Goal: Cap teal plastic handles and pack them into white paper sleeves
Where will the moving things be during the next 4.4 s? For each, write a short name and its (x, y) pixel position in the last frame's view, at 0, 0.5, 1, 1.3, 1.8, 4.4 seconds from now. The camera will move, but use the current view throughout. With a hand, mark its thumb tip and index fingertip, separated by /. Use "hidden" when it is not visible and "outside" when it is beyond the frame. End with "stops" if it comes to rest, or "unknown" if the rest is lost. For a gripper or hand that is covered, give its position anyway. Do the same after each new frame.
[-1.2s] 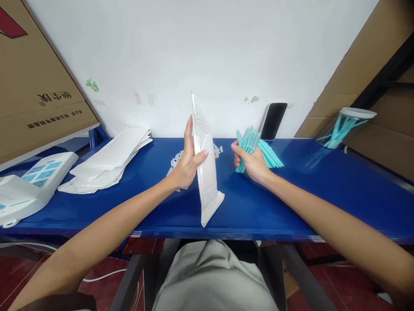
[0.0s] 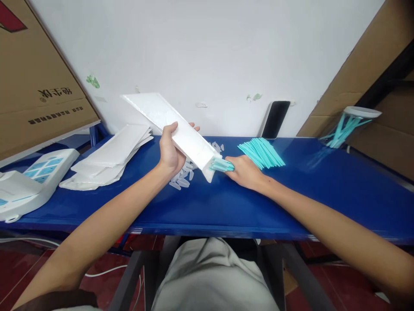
bunch of capped teal handles: (224, 165) (232, 160) (223, 159) (214, 157) (220, 137) hidden
white padded sleeve: (177, 132) (183, 129) (114, 135) (141, 170) (175, 162) hidden
left hand: (176, 120)/(190, 124) (211, 146)/(209, 132) (201, 150)/(197, 153) (178, 151)/(187, 148) (188, 143)/(201, 138) (133, 133)/(131, 132)
right hand: (223, 169)/(230, 172) (228, 165)/(228, 166) (212, 174)/(203, 176) (216, 167)/(213, 163) (214, 147)/(203, 136) unknown

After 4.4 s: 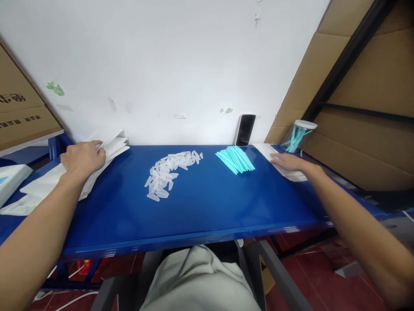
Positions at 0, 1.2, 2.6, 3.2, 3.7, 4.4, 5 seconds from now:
white padded sleeve: (87, 155) (95, 155) stops
bunch of uncapped teal handles: hidden hidden (228, 161) (214, 173) (202, 182) stops
left hand: (107, 145)/(104, 144) (126, 158)/(119, 149) (148, 159)/(153, 159) (152, 161)/(158, 161) (178, 179)/(176, 181) (188, 172)/(188, 173) (193, 192)/(198, 179)

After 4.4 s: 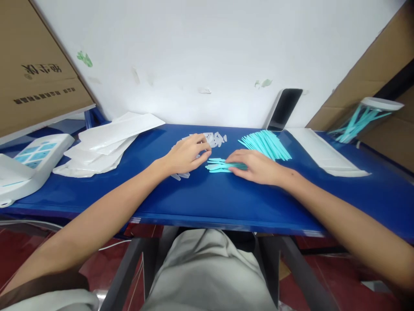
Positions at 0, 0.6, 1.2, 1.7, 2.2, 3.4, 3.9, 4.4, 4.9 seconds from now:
left hand: (210, 153)/(210, 155) (214, 175)/(220, 162) (216, 176)/(222, 163) (217, 178)/(225, 165) (218, 182)/(226, 168) (221, 185)/(226, 162) (221, 184)/(225, 161) (220, 180)/(226, 162) (219, 185)/(227, 162)
right hand: (230, 168)/(224, 166) (232, 171)/(228, 171) (235, 174)/(234, 173) (235, 177)/(236, 176) (236, 180)/(235, 179) (231, 175)/(226, 166) (229, 173)/(222, 160) (226, 172)/(218, 158) (225, 175)/(217, 158)

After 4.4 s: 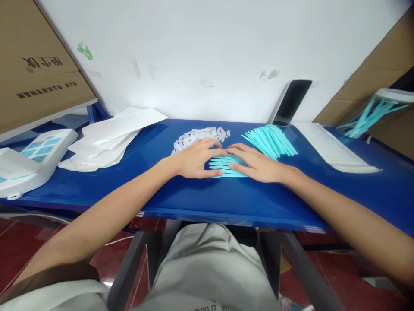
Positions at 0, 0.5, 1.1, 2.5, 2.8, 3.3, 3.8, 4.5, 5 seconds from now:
few teal plastic handles: hidden hidden hidden hidden hidden hidden (251, 140) (235, 147) (237, 150)
left hand: (223, 175)/(229, 156) (222, 179)/(230, 157) (222, 172)/(229, 157) (218, 159)/(220, 155) (218, 161)/(221, 156) (221, 166)/(223, 154) (221, 165)/(222, 154) stops
right hand: (229, 166)/(221, 153) (228, 170)/(220, 153) (227, 170)/(219, 153) (234, 173)/(223, 165) (233, 170)/(225, 166) (249, 150)/(247, 147) (250, 149)/(247, 148) (241, 155)/(233, 154) (238, 158)/(226, 157)

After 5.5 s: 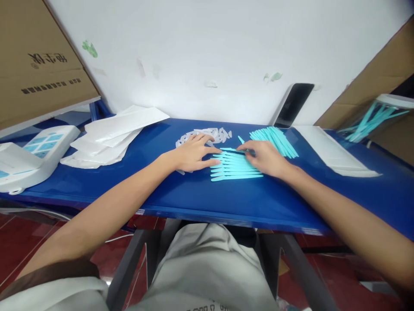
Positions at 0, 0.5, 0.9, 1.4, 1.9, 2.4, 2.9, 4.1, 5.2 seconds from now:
bunch of uncapped teal handles: (235, 168) (235, 168) (235, 168) (235, 168) (235, 168) (235, 165) (234, 165) (229, 164) (235, 154)
left hand: (221, 163)/(222, 154) (221, 163)/(221, 154) (222, 162)/(223, 150) (222, 162)/(223, 148) (220, 154)/(219, 143) (211, 151)/(215, 144) (209, 151)/(215, 144) (200, 136)/(195, 145) (209, 154)/(210, 155)
right hand: (247, 153)/(235, 151) (247, 152)/(233, 148) (247, 153)/(237, 147) (247, 154)/(235, 149) (239, 156)/(233, 154) (235, 159)/(228, 151) (234, 160)/(227, 154) (229, 174)/(220, 152) (234, 167)/(233, 167)

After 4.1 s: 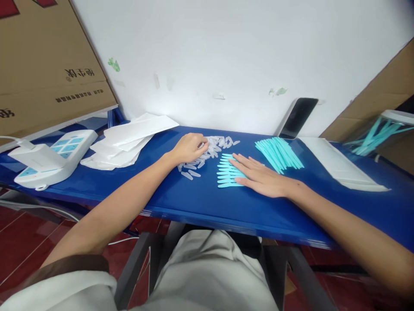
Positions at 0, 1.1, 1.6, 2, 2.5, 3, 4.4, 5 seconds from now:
bunch of uncapped teal handles: (236, 172) (242, 162) stops
teal plastic handle: hidden (242, 174) (243, 183) (244, 173) (249, 154) (248, 153) (245, 179) (245, 179)
translucent plastic cap: hidden hidden (217, 165) (224, 157) (226, 149) (230, 151) (228, 175) (228, 175)
left hand: (208, 144)/(203, 152) (216, 161)/(217, 162) (218, 165)/(215, 164) (224, 157)/(222, 158) (225, 150)/(222, 151) (230, 152)/(226, 154) (218, 158)/(219, 159) (220, 152)/(218, 153)
right hand: (235, 181)/(227, 160) (241, 174)/(239, 175) (241, 183)/(243, 185) (246, 173)/(248, 177) (251, 154)/(251, 159) (251, 154)/(250, 159) (244, 172)/(243, 172) (243, 172)/(247, 175)

